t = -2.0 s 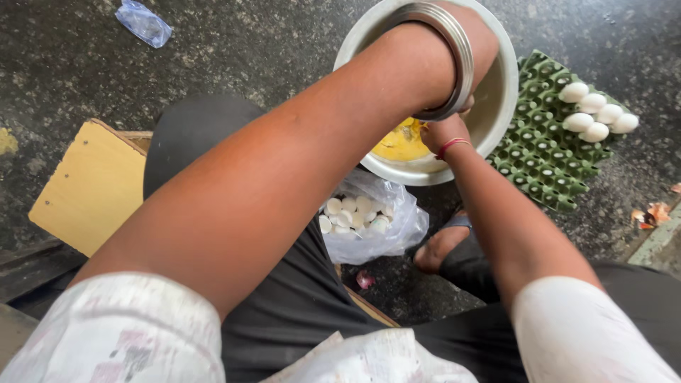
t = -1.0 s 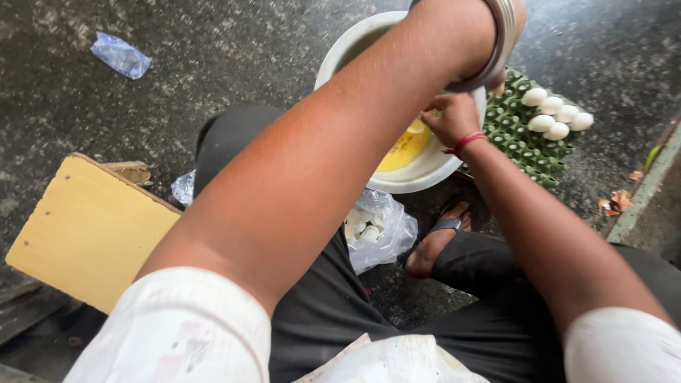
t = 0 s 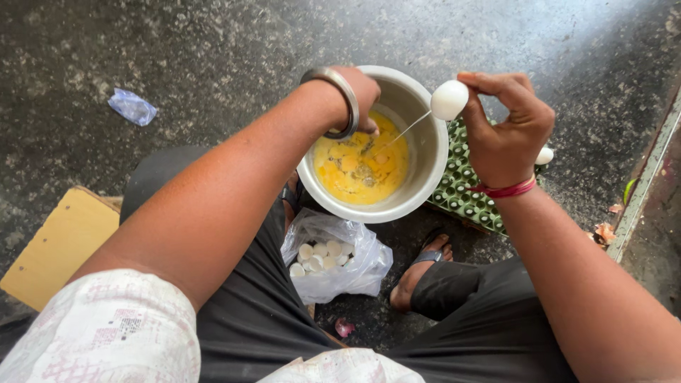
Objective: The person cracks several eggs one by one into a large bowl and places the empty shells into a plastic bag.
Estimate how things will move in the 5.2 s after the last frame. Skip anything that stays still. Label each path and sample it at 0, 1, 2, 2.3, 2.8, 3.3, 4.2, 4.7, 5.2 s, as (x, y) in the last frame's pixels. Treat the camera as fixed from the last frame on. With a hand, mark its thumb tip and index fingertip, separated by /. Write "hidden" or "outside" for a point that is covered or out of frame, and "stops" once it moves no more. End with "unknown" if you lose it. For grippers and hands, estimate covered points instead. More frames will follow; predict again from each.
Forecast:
white eggshell: (449, 100) (417, 104) hidden hidden hidden hidden hidden hidden hidden
white egg (larger shell part): (513, 157) (513, 157) (513, 157) (513, 157) (504, 154) (516, 149) (396, 178) (390, 183) (394, 179)
left hand: (372, 137)/(360, 113) (365, 138)/(354, 111) (370, 161)/(374, 131) (365, 165)/(371, 135) (368, 166)/(376, 135) (365, 164)/(373, 134) (362, 166)/(364, 138) (363, 166)/(361, 140) (362, 168)/(372, 137)
right hand: (462, 87)/(464, 76) (431, 98)/(431, 89) (504, 154)/(502, 135) (512, 181)/(513, 162) (502, 168)/(506, 156) (505, 167)/(522, 152) (395, 193)/(402, 180) (391, 202)/(393, 179) (395, 191)/(396, 173)

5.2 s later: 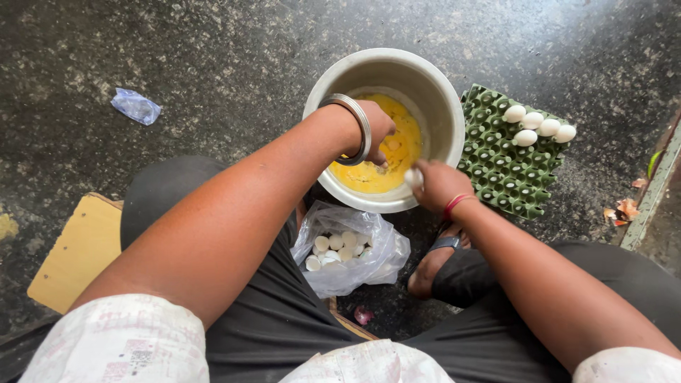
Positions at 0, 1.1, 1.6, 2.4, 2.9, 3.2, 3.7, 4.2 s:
white egg (larger shell part): (414, 179) (460, 103) (457, 103) (449, 106) (450, 106) (448, 107) stops
left hand: (380, 168)/(389, 132) (452, 114)/(456, 82) (459, 123)/(451, 88) (452, 123)/(450, 91) stops
right hand: (414, 186)/(415, 166) (467, 114)/(459, 91) (457, 120)/(457, 90) (449, 120)/(451, 92) stops

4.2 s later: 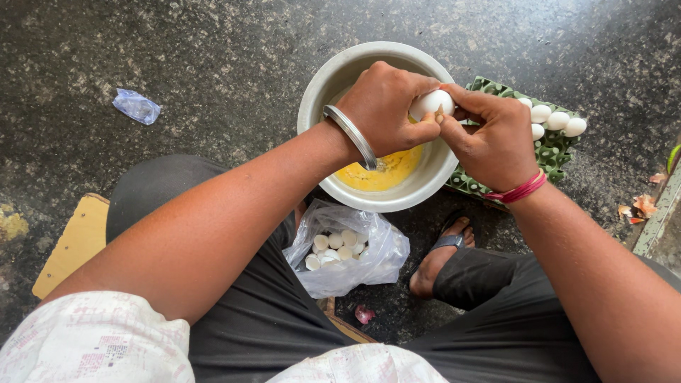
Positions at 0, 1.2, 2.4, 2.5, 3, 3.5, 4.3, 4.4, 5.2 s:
white egg (larger shell part): (432, 105) (431, 106) (446, 100) (446, 98) (454, 93) (464, 85) (471, 76) stops
small white eggshell cap: hidden hidden (420, 87) (419, 85) (414, 87) (417, 93) (423, 100) (424, 103) (439, 94)
left hand: (438, 123)/(441, 89) (435, 121)/(441, 86) (424, 101)/(426, 67) (421, 99)/(425, 66) (420, 102)/(414, 75) (421, 103)/(417, 77) (423, 111)/(419, 81) (424, 114)/(419, 85) (428, 113)/(436, 54)
right hand: (443, 116)/(439, 88) (442, 116)/(438, 88) (450, 108)/(445, 85) (452, 108)/(447, 84) (461, 100)/(457, 77) (472, 91)/(467, 67) (483, 87)/(479, 53) (485, 86)/(481, 51) (480, 85)/(484, 46)

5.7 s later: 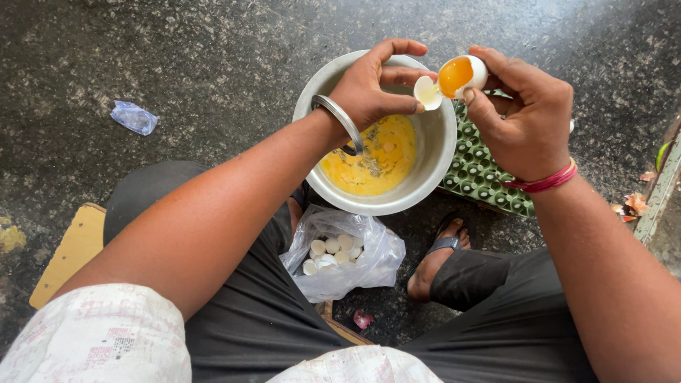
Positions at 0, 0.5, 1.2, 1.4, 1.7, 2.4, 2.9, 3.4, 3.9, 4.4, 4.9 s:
white egg (larger shell part): (463, 77) (461, 77) (457, 82) (456, 81) (457, 88) (479, 73) (495, 69) (481, 81) (470, 80) (462, 83) (435, 106)
small white eggshell cap: (428, 93) (433, 100) (432, 100) (434, 103) (434, 103) (434, 97) (425, 87) (423, 68) (431, 68) (417, 84) (420, 91)
left hand: (417, 112)/(422, 51) (421, 118)/(430, 51) (422, 119)/(432, 52) (423, 120)/(434, 52) (424, 121)/(435, 54) (422, 117)/(431, 49) (415, 105)/(425, 39) (414, 88)/(421, 11) (418, 95)/(430, 3) (410, 103)/(424, 11) (409, 111)/(428, 22)
right hand: (466, 90)/(474, 51) (465, 90)/(473, 54) (459, 98)/(466, 54) (455, 96)/(465, 53) (455, 101)/(465, 58) (477, 92)/(491, 48) (485, 88)/(509, 48) (473, 101)/(491, 58) (464, 100)/(480, 61) (459, 102)/(470, 67) (437, 119)/(439, 93)

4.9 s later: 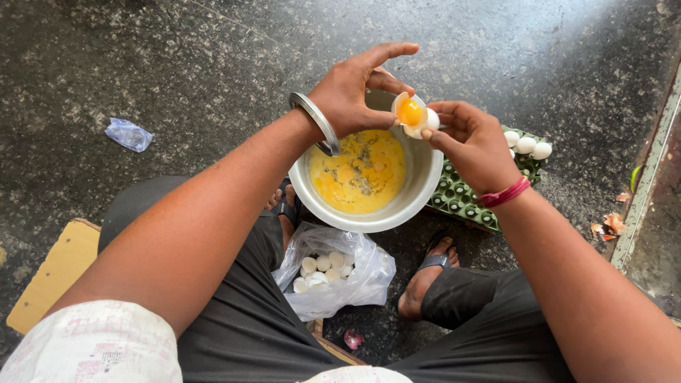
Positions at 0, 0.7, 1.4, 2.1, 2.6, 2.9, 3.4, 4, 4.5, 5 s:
white egg (larger shell part): (422, 122) (435, 101) (437, 96) (453, 88) (416, 125) (410, 127) (412, 123) (408, 123) (406, 124) (441, 100)
small white eggshell cap: (408, 107) (389, 109) (402, 116) (412, 115) (410, 108) (414, 102) (405, 103) (401, 104) (403, 97) (399, 111)
left hand: (398, 126)/(414, 45) (384, 121)/(398, 71) (394, 127)/(413, 81) (403, 128)/(418, 78) (407, 127)/(420, 67) (415, 120)/(426, 54) (412, 121)/(419, 60) (402, 108)/(415, 63) (397, 98)/(407, 47) (395, 121)/(406, 67)
right hand: (424, 134)/(426, 110) (443, 112)/(442, 87) (444, 114)/(453, 76) (457, 105)/(464, 71) (424, 131)/(418, 110) (421, 133)/(413, 114) (422, 132)/(416, 107) (416, 132)/(412, 109) (418, 134)/(411, 110) (451, 112)/(445, 85)

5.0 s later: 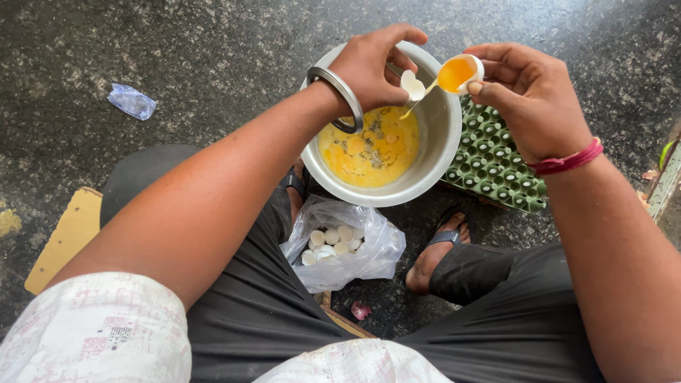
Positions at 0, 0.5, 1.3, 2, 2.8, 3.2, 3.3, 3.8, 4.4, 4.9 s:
white egg (larger shell part): (461, 74) (461, 73) (455, 79) (455, 79) (457, 69) (455, 70) (462, 63) (496, 40) (483, 52) (437, 90)
small white eggshell cap: (413, 86) (422, 102) (427, 98) (429, 95) (434, 89) (435, 84) (436, 82) (440, 54) stops
left hand: (408, 97)/(422, 37) (415, 113)/(438, 58) (425, 109)/(443, 46) (426, 105)/(446, 38) (423, 101)/(448, 33) (423, 97)/(447, 29) (423, 96)/(446, 28) (424, 75)/outside stops
right hand: (472, 88)/(467, 57) (470, 91)/(470, 51) (458, 95)/(464, 59) (457, 96)/(463, 59) (458, 88)/(467, 44) (461, 86)/(464, 44) (470, 82)/(471, 45) (496, 64)/(516, 23) (482, 68)/(497, 34) (446, 101)/(445, 75)

